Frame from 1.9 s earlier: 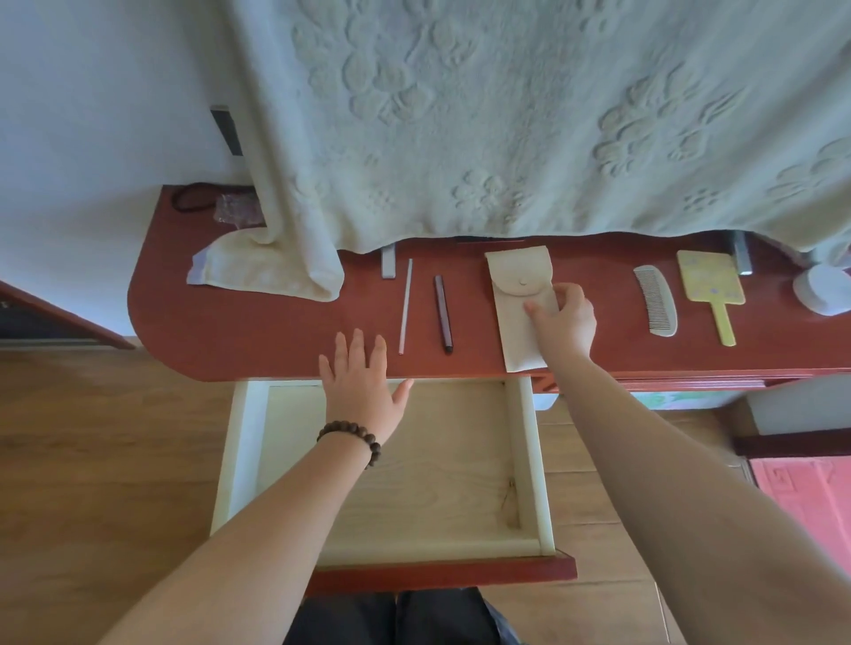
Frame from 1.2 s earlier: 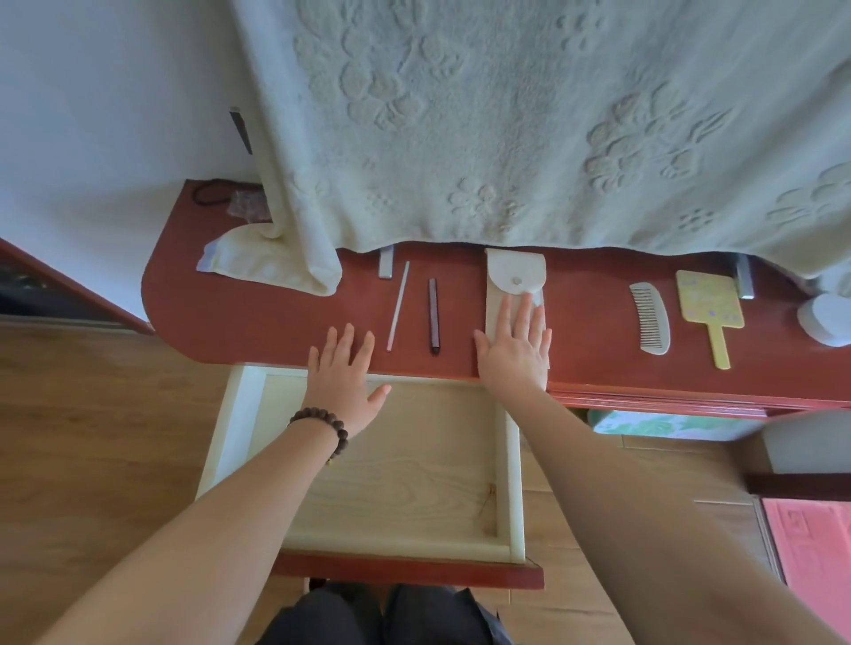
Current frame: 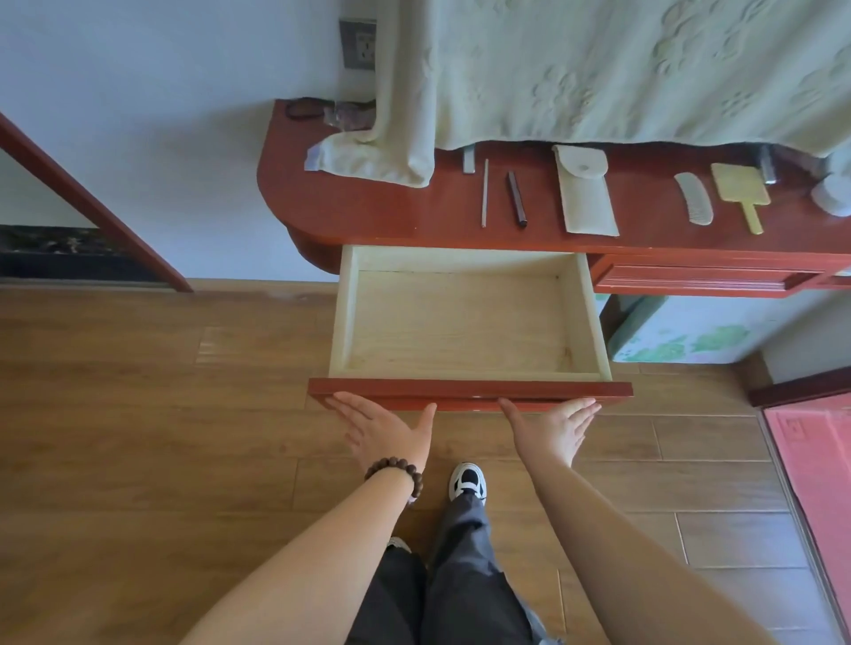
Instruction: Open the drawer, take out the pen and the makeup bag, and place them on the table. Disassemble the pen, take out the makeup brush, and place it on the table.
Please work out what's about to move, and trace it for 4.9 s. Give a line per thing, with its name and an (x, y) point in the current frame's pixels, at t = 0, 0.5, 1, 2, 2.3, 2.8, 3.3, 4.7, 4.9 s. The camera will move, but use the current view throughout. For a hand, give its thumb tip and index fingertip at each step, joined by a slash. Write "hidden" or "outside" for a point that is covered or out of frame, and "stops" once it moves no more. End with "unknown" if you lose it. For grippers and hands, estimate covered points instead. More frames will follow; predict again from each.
wooden drawer with red front: (469, 326) (470, 292) (471, 272) (464, 249) (464, 249) hidden hidden hidden hidden
thin pale pink pen: (485, 193) (485, 193) (485, 193) (485, 193) (485, 193) (485, 193) (500, 178) (505, 160) (500, 161)
small pale pink pen cap: (487, 165) (487, 165) (487, 165) (487, 165) (487, 165) (487, 165) (499, 161) (525, 160) (513, 171)
left hand: (432, 400)/(337, 394) (436, 342)/(342, 345) (434, 296)/(344, 298) (437, 271)/(406, 264) (503, 219)/(492, 208) (500, 187)/(478, 174) (497, 184)/(488, 184) (497, 172)/(484, 172) (493, 176)/(481, 179)
right hand: (499, 394)/(592, 402) (503, 345)/(587, 356) (504, 296)/(580, 310) (528, 264)/(557, 256) (539, 237)/(547, 235) (553, 189)/(551, 187) (563, 184)/(554, 181) (519, 153)/(521, 149) (504, 163)/(508, 160)

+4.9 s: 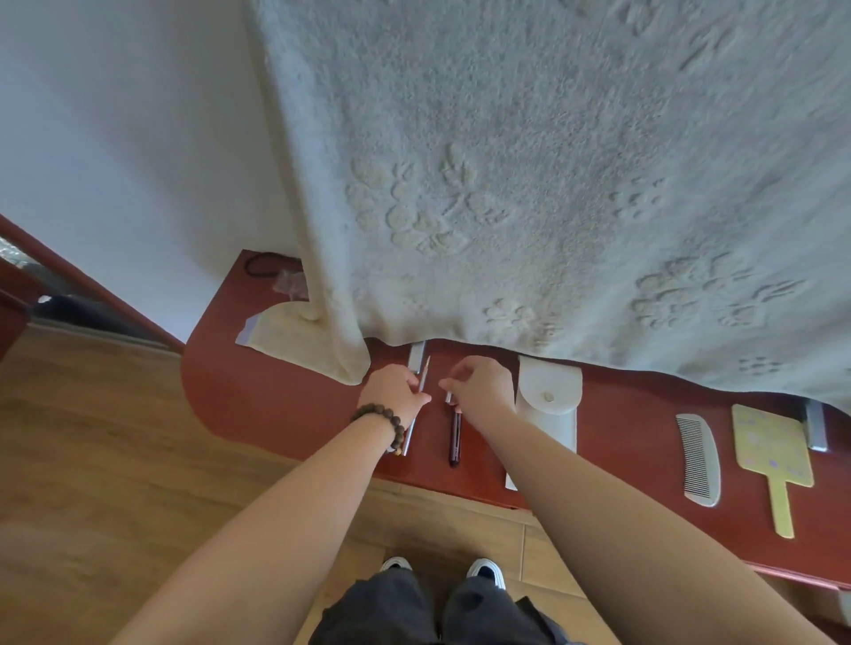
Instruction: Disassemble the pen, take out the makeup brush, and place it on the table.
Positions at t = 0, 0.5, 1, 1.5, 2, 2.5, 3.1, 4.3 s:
dark purple pen: (456, 432) (456, 432) (456, 432) (463, 418) (481, 421) (457, 433) (456, 408) (454, 404)
dark purple pen cap: (458, 393) (458, 393) (458, 393) (467, 381) (493, 388) (520, 372) (478, 413) hidden
left hand: (431, 390)/(420, 389) (428, 390)/(414, 388) (425, 388)/(411, 382) (437, 394)/(428, 389) (484, 432)/(483, 419) (461, 452)/(449, 429) (468, 422)/(443, 405) (518, 426)/(502, 406)
right hand: (443, 382)/(449, 379) (435, 385)/(445, 390) (461, 379)/(473, 381) (465, 396)/(465, 371) (494, 377)/(497, 368) (523, 360)/(525, 352) (474, 403)/(480, 396) (528, 408)/(563, 357)

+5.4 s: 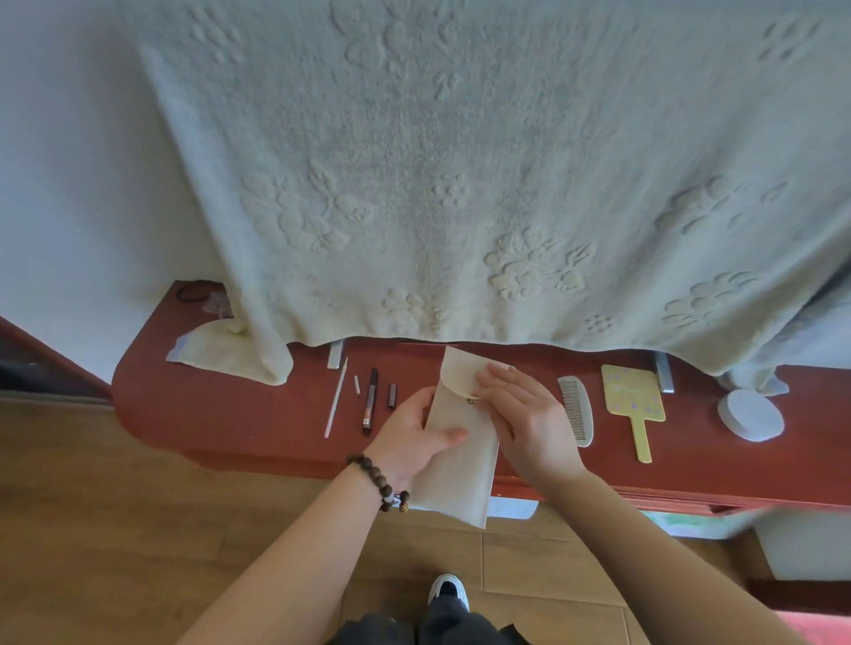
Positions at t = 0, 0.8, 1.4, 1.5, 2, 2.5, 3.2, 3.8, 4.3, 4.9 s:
cream makeup bag: (460, 436) (412, 466) (401, 450) (402, 449) (381, 463) (324, 488) (364, 467) (388, 469) (388, 477) (347, 485)
wide makeup brush in clear sleeve: hidden hidden (418, 395) (427, 384) (441, 371) (412, 403) (425, 408) stops
slim makeup brush in clear sleeve: hidden hidden hidden hidden hidden hidden hidden (403, 401) (409, 392) (454, 402)
left hand: (467, 434)/(460, 399) (422, 483)/(431, 439) (416, 453)/(413, 420) (415, 449)/(413, 416) (393, 460)/(392, 432) (340, 476)/(327, 458) (380, 459)/(370, 435) (403, 462)/(397, 430) (400, 467)/(394, 436) (361, 478)/(349, 455)
right hand: (487, 396)/(481, 393) (473, 344)/(484, 323) (437, 367)/(442, 370) (446, 349)/(451, 352) (481, 315)/(480, 310) (423, 355)/(414, 355) (352, 416)/(356, 383) (393, 389)/(410, 396) (405, 383)/(408, 364) (455, 362)/(457, 353)

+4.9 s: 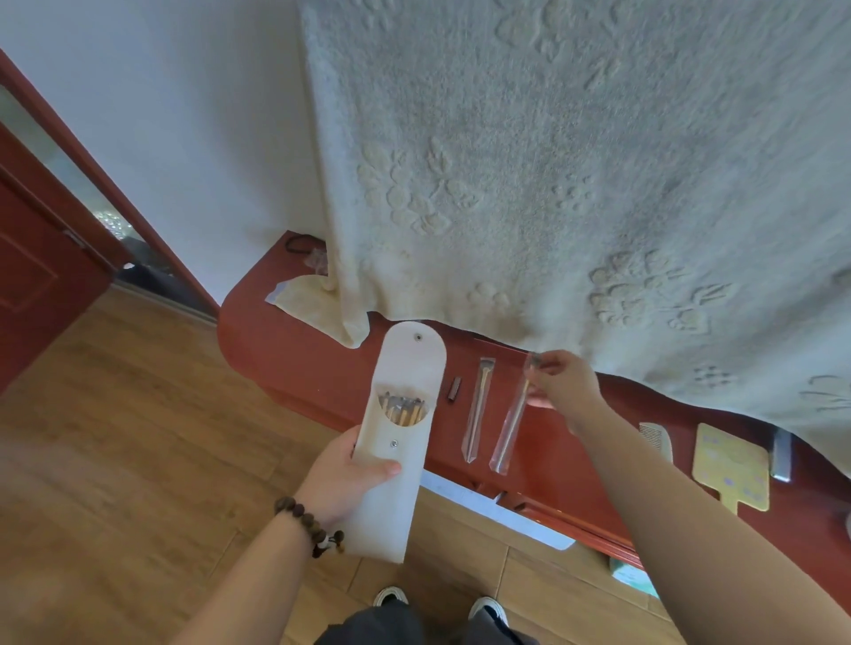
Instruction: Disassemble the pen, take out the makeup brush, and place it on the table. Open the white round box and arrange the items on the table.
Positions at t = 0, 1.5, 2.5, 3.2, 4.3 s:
cream makeup bag: (390, 465) (481, 440) (513, 458) (569, 455) (544, 425)
left hand: (404, 463)/(399, 437) (489, 401)/(497, 396) (525, 420)/(528, 422) (573, 445)/(568, 426) (522, 465)/(522, 428)
right hand: (527, 374)/(532, 365) (508, 366)/(500, 352) (561, 423)/(530, 393) (574, 467)/(582, 455) (564, 439)/(579, 439)

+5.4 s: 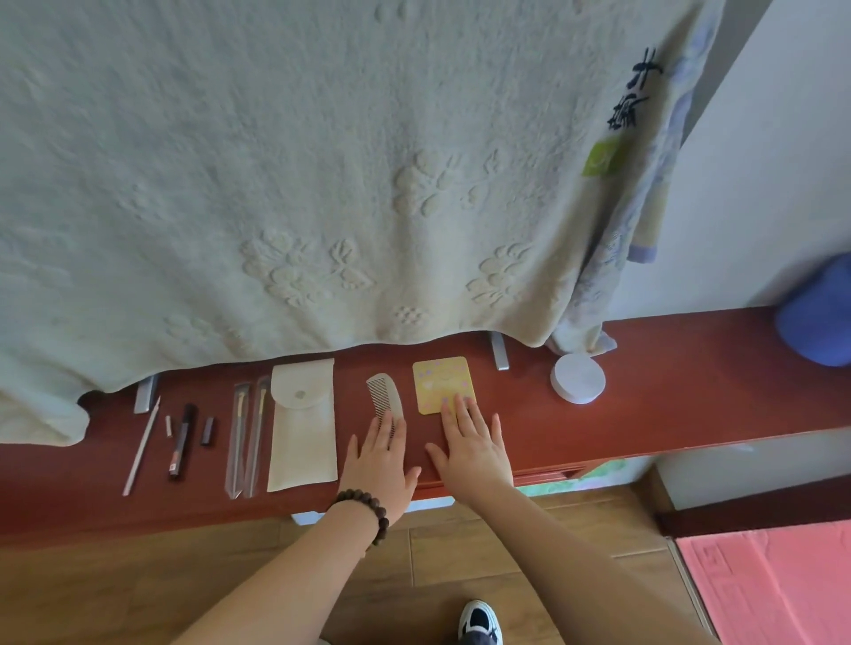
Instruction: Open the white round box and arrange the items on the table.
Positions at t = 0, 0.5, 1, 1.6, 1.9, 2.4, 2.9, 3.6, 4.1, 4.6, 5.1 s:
white comb: (386, 399) (386, 399) (386, 399) (386, 399) (386, 399) (386, 399) (386, 399) (386, 399) (386, 399) (389, 403) (412, 394)
yellow hand mirror: (444, 390) (444, 390) (444, 390) (444, 390) (444, 390) (444, 390) (444, 390) (444, 390) (444, 390) (446, 388) (460, 382)
white round box: (578, 378) (575, 377) (566, 362) (566, 365) (562, 378) (536, 393) (516, 404) (520, 396) stops
left hand: (419, 457)/(400, 410) (482, 425)/(474, 392) (581, 403)/(549, 335) (582, 408)/(552, 345) (575, 425)/(554, 352) (548, 437)/(503, 362) (492, 450)/(453, 393) (483, 445)/(444, 392) (466, 444)/(429, 393) (411, 431)/(386, 388) (431, 418)/(411, 372)
right hand: (429, 436)/(447, 395) (555, 392)/(586, 348) (571, 370)/(566, 332) (605, 340)/(575, 352) (596, 309)/(575, 324) (548, 316)/(542, 334) (504, 344)/(515, 364) (504, 411)/(529, 385) (506, 399)/(541, 371) (437, 432)/(435, 392) (447, 422)/(452, 381)

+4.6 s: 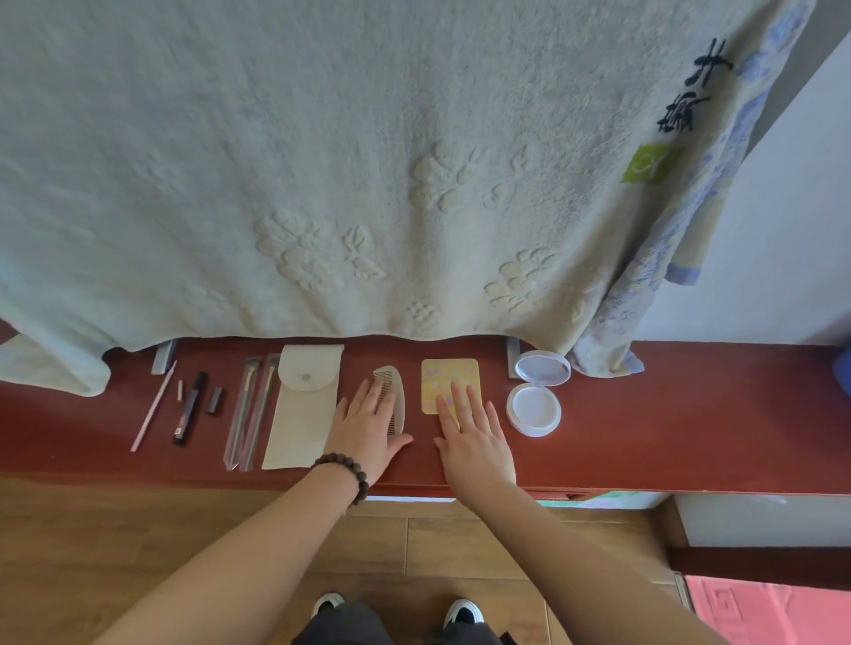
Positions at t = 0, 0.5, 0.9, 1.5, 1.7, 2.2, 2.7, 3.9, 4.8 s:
cream makeup bag: (303, 406) (303, 406) (303, 406) (301, 401) (302, 406) (353, 404) (361, 403) (374, 401) (374, 401)
thin pale pink pen: (153, 407) (153, 407) (153, 407) (153, 407) (153, 407) (153, 407) (153, 407) (153, 407) (161, 375)
wide makeup brush in clear sleeve: (241, 415) (241, 415) (241, 415) (241, 415) (241, 415) (241, 391) (255, 393) (302, 406) (302, 406)
slim makeup brush in clear sleeve: (259, 412) (259, 412) (259, 412) (259, 412) (259, 412) (261, 393) (273, 392) (319, 405) (319, 405)
white comb: (391, 399) (417, 393) stops
yellow hand mirror: (451, 391) (467, 387) stops
left hand: (411, 430)/(392, 383) (433, 419)/(420, 369) (399, 410)/(383, 369) (231, 438)/(242, 413) (234, 436)/(243, 399) (249, 441)/(247, 399) (282, 453)/(259, 406) (269, 445)/(250, 404) (165, 413)/(177, 376)
right hand: (436, 435)/(441, 393) (448, 426)/(459, 384) (443, 414)/(460, 373) (239, 448)/(271, 398) (243, 446)/(274, 398) (295, 440)/(329, 396) (304, 439)/(337, 391) (310, 431)/(317, 389) (174, 417)/(182, 380)

